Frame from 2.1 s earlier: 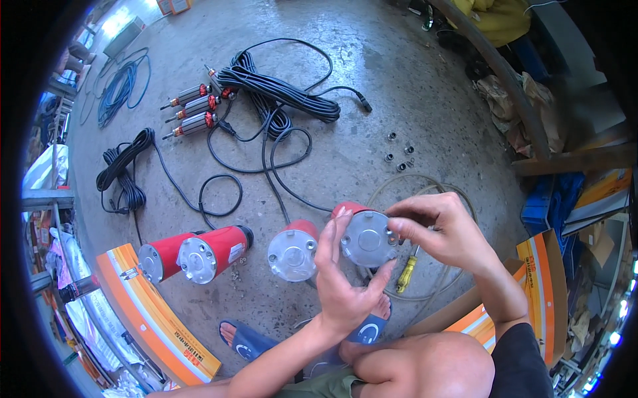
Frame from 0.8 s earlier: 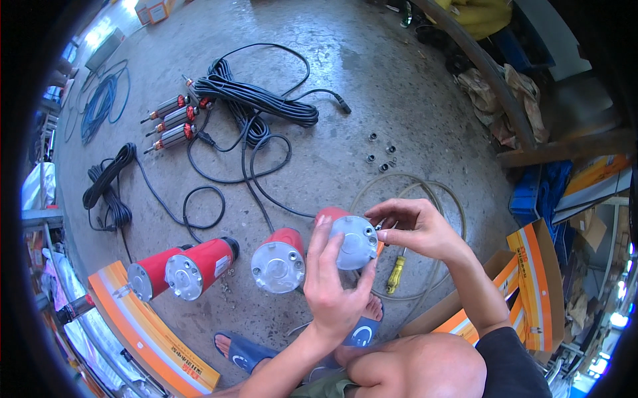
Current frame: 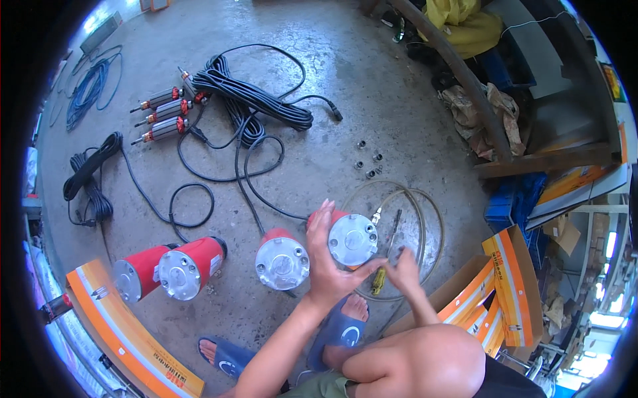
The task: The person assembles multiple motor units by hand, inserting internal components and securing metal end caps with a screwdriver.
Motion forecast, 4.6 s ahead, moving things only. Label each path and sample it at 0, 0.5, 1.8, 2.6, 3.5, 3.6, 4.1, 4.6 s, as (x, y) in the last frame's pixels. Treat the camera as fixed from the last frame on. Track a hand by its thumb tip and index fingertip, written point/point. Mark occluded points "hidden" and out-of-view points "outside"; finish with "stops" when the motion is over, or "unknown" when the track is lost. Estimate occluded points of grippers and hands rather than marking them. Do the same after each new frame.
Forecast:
yellow-handled screwdriver: (381, 277) (466, 274) (364, 246) (350, 270) (371, 247) (358, 244) (440, 235) (393, 272)
left hand: (380, 258)/(326, 211) (374, 246)/(334, 212) (384, 247)/(337, 211) (384, 251)/(332, 211) (377, 248)/(342, 214) (376, 247)/(340, 213) (373, 247)/(322, 211) (158, 325)/(155, 318)
right hand: (380, 255)/(401, 246) (480, 268)/(487, 252) (417, 188)/(414, 213) (395, 220)/(397, 235) (375, 217)/(385, 229) (380, 210)/(388, 224) (447, 206)/(444, 219) (416, 233)/(429, 224)

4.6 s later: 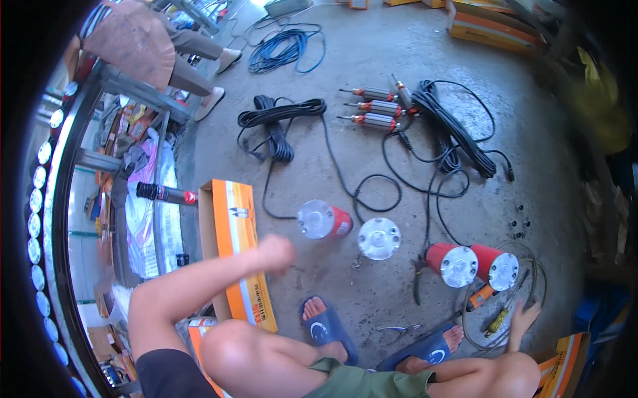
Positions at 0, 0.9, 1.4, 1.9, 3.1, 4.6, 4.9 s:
blue extension cable with socket: (279, 50) (279, 50) (279, 50) (279, 50) (262, 71) (324, 131) (302, 122)
bundled black power cord: (282, 112) (282, 112) (282, 112) (282, 112) (282, 112) (318, 166) (307, 152)
left hand: (283, 268)/(282, 262) (269, 161)/(257, 163) (267, 167)/(253, 165) (269, 162)/(255, 160) (252, 156)/(257, 158) (334, 181)/(312, 181) (296, 136)/(308, 142)
right hand: (522, 301)/(534, 298) (346, 88)/(347, 80) (321, 95)/(317, 82) (322, 90)/(314, 73) (230, 49)/(229, 63) (358, 4)/(353, 13) (291, 51)/(298, 65)

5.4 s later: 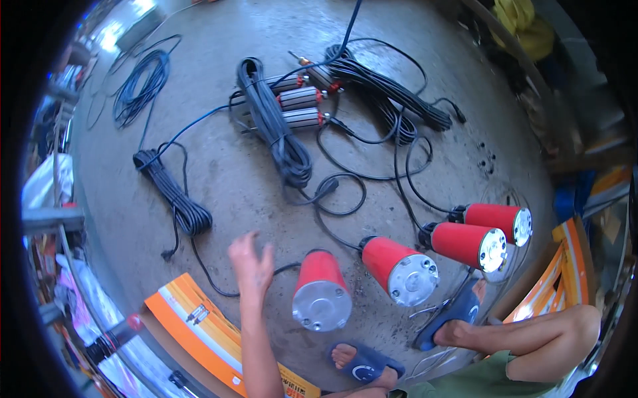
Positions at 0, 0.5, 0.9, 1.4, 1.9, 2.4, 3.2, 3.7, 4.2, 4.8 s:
blue extension cable with socket: (214, 111) (189, 119) (181, 115) (115, 204) (152, 155) (152, 160) (168, 142) (178, 132) (188, 125) (196, 118)
bundled black power cord: (172, 193) (170, 192) (158, 195) (147, 202) (152, 206) (150, 210) (155, 205) (159, 201) stops
left hand: (266, 246)/(255, 234) (157, 219)/(151, 232) (170, 235)/(179, 235) (164, 216)/(167, 202) (174, 209)/(175, 190) (180, 209)/(183, 189) (208, 196)/(215, 186) (224, 191)/(225, 185) (232, 197)/(227, 192) (210, 207)/(226, 200)
right hand: (362, 100)/(373, 105) (380, 63)/(390, 71) outside (260, 227)/(280, 215) (242, 215)/(247, 203) (225, 217)/(243, 216) (293, 297)/(302, 286) (293, 305)/(311, 295) stops

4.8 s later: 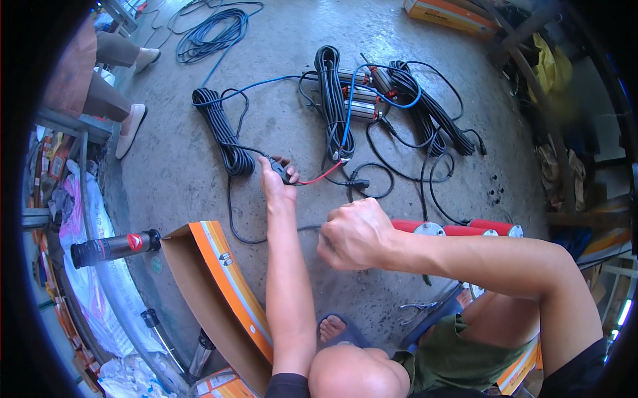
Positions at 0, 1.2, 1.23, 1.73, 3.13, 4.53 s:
blue extension cable with socket: (284, 77) (276, 80) (279, 79) (287, 79) (272, 83) (278, 83)
bundled black power cord: (333, 103) (333, 103) (333, 103) (333, 103) (320, 113) (325, 113)
left hand: (260, 156)/(276, 155) (264, 153)/(275, 154) (264, 153)/(275, 154) (227, 158)/(245, 160) (284, 188)/(277, 192) (299, 199)/(303, 208)
right hand: (327, 242)/(342, 239) (327, 239)/(341, 236) (327, 238)/(341, 236) (322, 244)/(336, 240) (322, 249)/(336, 246) (398, 229)/(404, 230)

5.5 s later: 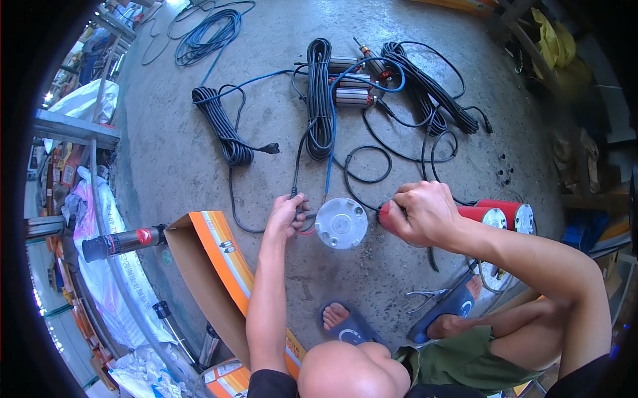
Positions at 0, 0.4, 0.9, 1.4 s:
left hand: (302, 194)/(305, 200) (306, 194)/(303, 195) (277, 178)/(282, 189) (272, 174)/(277, 188)

